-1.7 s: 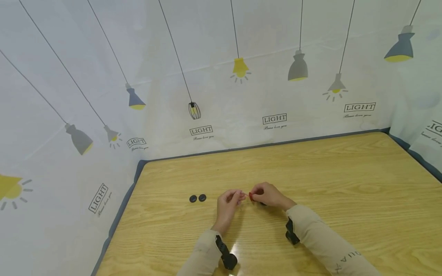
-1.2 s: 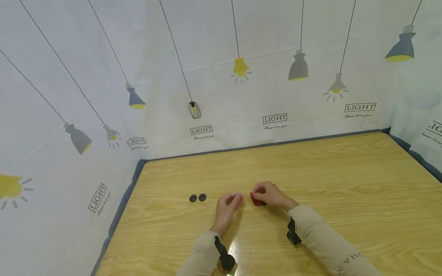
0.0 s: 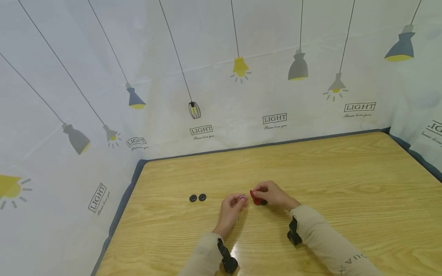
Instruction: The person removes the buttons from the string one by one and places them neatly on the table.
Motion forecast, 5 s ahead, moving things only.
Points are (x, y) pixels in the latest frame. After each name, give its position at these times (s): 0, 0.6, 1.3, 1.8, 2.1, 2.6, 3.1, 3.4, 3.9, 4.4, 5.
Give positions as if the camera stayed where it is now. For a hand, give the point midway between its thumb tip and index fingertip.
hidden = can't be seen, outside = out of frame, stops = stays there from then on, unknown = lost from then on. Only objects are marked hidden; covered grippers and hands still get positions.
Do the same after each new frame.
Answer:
red button: (252, 194) (253, 193) (252, 192) (248, 193) (245, 193) (239, 195) (231, 196) (227, 196) (223, 196) (219, 196) (212, 194)
left hand: (244, 194) (251, 189) (251, 190) (248, 190) (245, 191) (239, 192) (232, 193) (228, 194) (224, 193) (221, 193) (216, 191)

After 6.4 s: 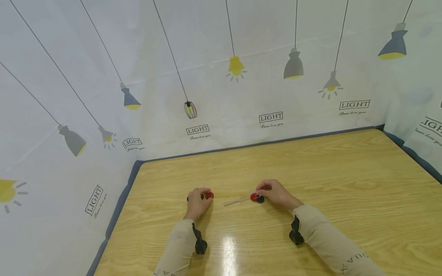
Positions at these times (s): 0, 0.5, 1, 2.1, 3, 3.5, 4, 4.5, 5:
pale pink string: (241, 200) (241, 200) (244, 200) (251, 191) (250, 191) (249, 191) stops
left hand: (212, 191) (215, 187) (237, 187) (250, 187) (248, 185) (248, 184) (246, 184) stops

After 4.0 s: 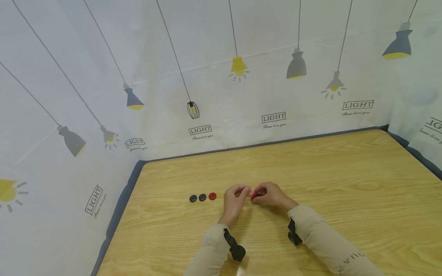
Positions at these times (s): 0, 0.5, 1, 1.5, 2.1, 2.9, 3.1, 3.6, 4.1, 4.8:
red button: (254, 195) (253, 196) (253, 196) (252, 196) (250, 197) (244, 198) stops
pale pink string: (251, 192) (249, 192) (249, 193) (248, 193) (247, 193) (239, 196) (240, 195) (237, 198) (240, 203) (239, 204)
left hand: (249, 185) (248, 185) (246, 186) (246, 186) (245, 186) (238, 187) (238, 187) (233, 187) (241, 188) (240, 190)
right hand: (253, 194) (253, 193) (254, 194) (253, 194) (251, 194) (251, 190) (245, 191) stops

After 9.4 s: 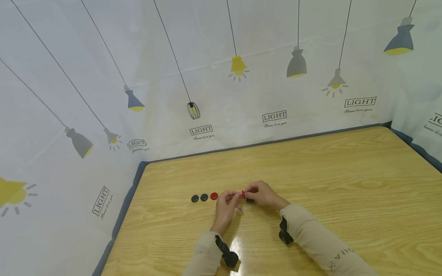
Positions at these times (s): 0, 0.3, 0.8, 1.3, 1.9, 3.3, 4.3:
red button: (243, 195) (244, 195) (244, 197) (241, 195) (230, 192) (213, 193) (210, 199)
dark blue button: (249, 201) (249, 201) (249, 201) (249, 201) (252, 199) (256, 198) (261, 198)
pale pink string: (240, 205) (240, 207) (242, 204) (240, 206) (241, 195) (238, 193) (253, 193)
left hand: (238, 191) (241, 192) (245, 192) (243, 192) (233, 190) (216, 190) (214, 197)
right hand: (244, 192) (245, 191) (246, 191) (247, 190) (251, 190) (259, 190) (265, 191)

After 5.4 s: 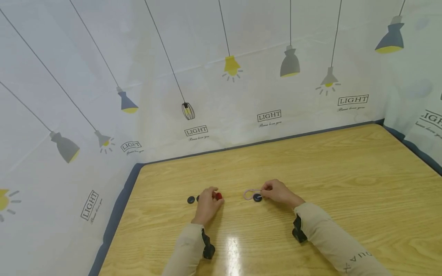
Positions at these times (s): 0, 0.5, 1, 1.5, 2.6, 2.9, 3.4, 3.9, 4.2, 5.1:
dark blue button: (258, 198) (258, 198) (258, 198) (258, 198) (256, 198) (256, 197) (255, 195) (253, 194) (251, 192) (244, 187)
left hand: (222, 192) (224, 192) (236, 187) (253, 190) (250, 192) (251, 193) (250, 193) (249, 191) (247, 188) (243, 184)
right hand: (260, 190) (260, 190) (256, 190) (254, 189) (255, 195) (255, 194) (254, 192) (251, 191) (250, 190) (245, 184)

